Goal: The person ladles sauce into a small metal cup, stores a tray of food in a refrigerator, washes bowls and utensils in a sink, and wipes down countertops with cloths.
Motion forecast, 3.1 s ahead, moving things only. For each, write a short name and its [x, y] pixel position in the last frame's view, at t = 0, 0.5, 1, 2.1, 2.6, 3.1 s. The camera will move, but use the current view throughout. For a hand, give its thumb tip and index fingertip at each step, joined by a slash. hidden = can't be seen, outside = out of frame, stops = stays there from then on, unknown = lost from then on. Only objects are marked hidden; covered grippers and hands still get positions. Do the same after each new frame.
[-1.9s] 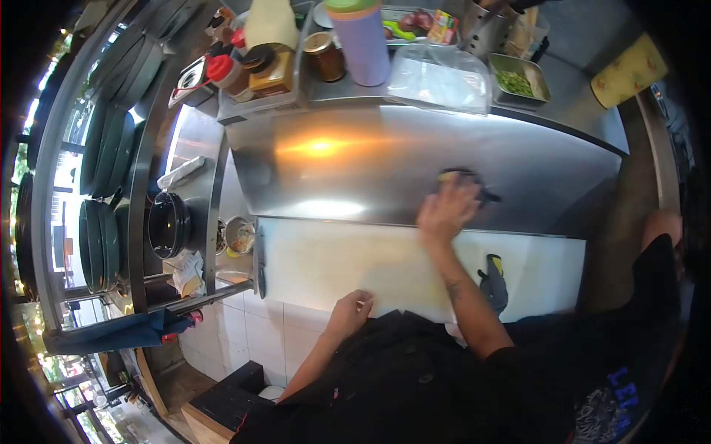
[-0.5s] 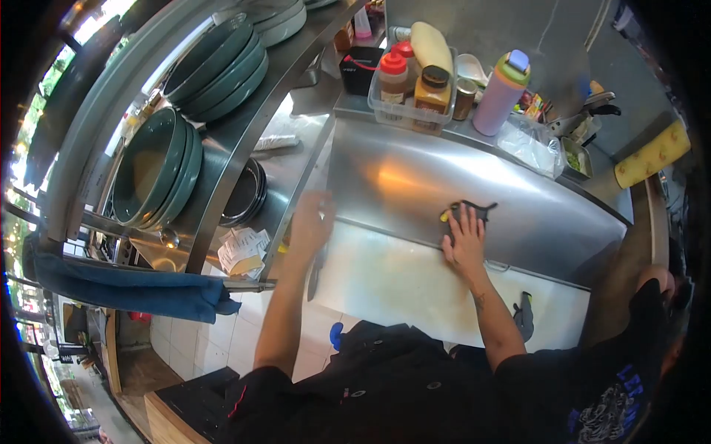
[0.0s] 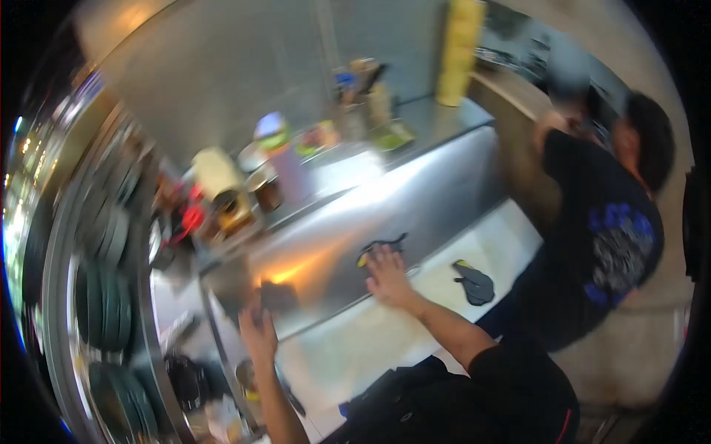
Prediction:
folded gray and yellow cloth: [380, 252] [408, 216] [493, 181] [453, 238] [438, 231] [318, 356]
left hand: [267, 314]/[259, 306] [370, 352]/[366, 347] [383, 349]/[377, 350] [377, 393]/[388, 396] [384, 409]/[391, 415] [344, 413]/[353, 422]
right hand: [371, 280]/[370, 254] [397, 242]/[395, 216] [479, 180]/[493, 172] [456, 227]/[455, 218] [435, 237]/[440, 217] [333, 372]/[315, 361]

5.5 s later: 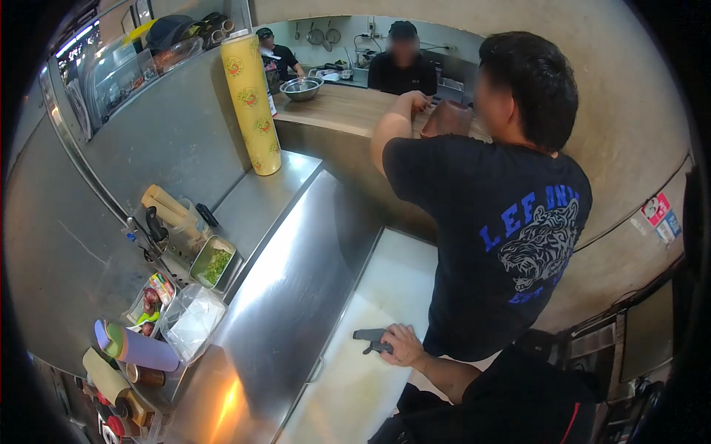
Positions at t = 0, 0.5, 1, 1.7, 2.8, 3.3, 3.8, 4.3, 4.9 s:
folded gray and yellow cloth: hidden hidden outside outside outside outside outside outside [277, 218]
crumpled gray and yellow cloth: hidden hidden [368, 344] [356, 341] [359, 342] [364, 344] [369, 345] [374, 347] [379, 325]

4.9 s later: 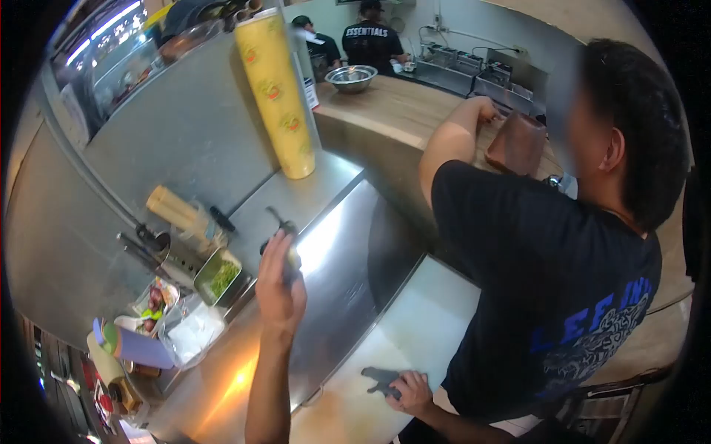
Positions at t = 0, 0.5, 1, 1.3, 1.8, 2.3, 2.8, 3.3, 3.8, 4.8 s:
folded gray and yellow cloth: [284, 250] [321, 196] [330, 391] outside [300, 436] [302, 434] [301, 433] [285, 436] outside [345, 434]
left hand: [295, 269]/[287, 242] [335, 210]/[329, 184] [321, 390]/[322, 380] [307, 441]/[318, 437] outside/[305, 431] [312, 443]/[305, 428] outside/[305, 432] [287, 437]/[287, 427] outside [324, 432]/[323, 426]
right hand: [391, 396]/[395, 387] [388, 396]/[392, 386] [388, 398]/[392, 390] [388, 399]/[391, 391] [387, 399]/[391, 391] [389, 397]/[392, 388] [389, 398]/[393, 390] [384, 403]/[387, 392] outside [346, 425]/[356, 407]

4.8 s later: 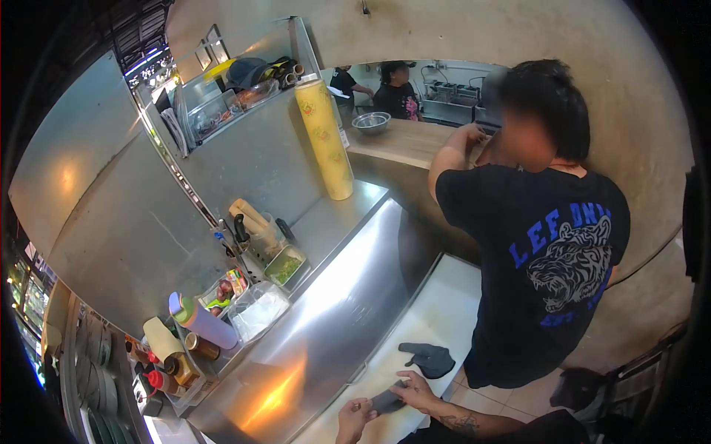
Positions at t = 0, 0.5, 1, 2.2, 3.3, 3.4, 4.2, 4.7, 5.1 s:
folded gray and yellow cloth: [388, 401] [386, 387] [349, 257] [344, 231] [391, 310] [379, 317] [359, 434] outside outside
left hand: [369, 400]/[368, 398] [371, 397]/[373, 397] [332, 280]/[327, 272] [374, 385]/[369, 377] outside outside outside outside outside
right hand: [389, 387]/[397, 374] [393, 386]/[400, 374] [359, 248]/[364, 231] [347, 232]/[339, 224] [386, 316]/[386, 308] [379, 326]/[378, 318] outside/[344, 441] outside [355, 436]/[349, 422]

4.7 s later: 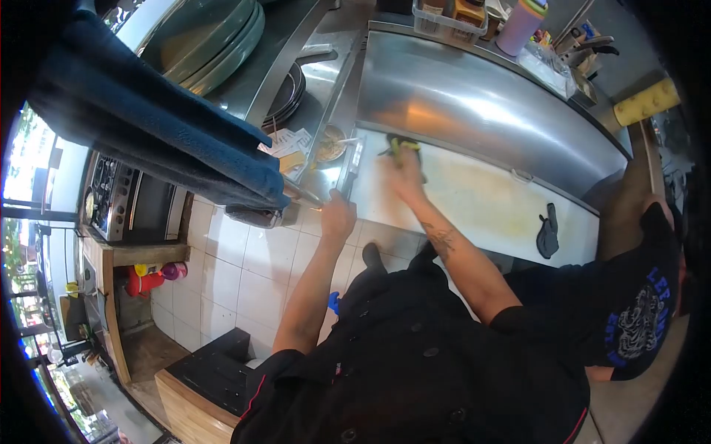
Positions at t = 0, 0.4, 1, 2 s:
folded gray and yellow cloth: [403, 155] [384, 173] [384, 173] hidden
crumpled gray and yellow cloth: [548, 233] [548, 233] [549, 227] [271, 259]
kitchen knife with dark handle: [351, 175] [377, 177] [372, 182] hidden
left hand: [350, 205]/[338, 200] [373, 208]/[361, 201] [314, 162]/[305, 157] [214, 286]/[226, 288]
right hand: [386, 163]/[393, 151] [489, 202]/[504, 189] [540, 232]/[546, 229] [272, 232]/[260, 237]

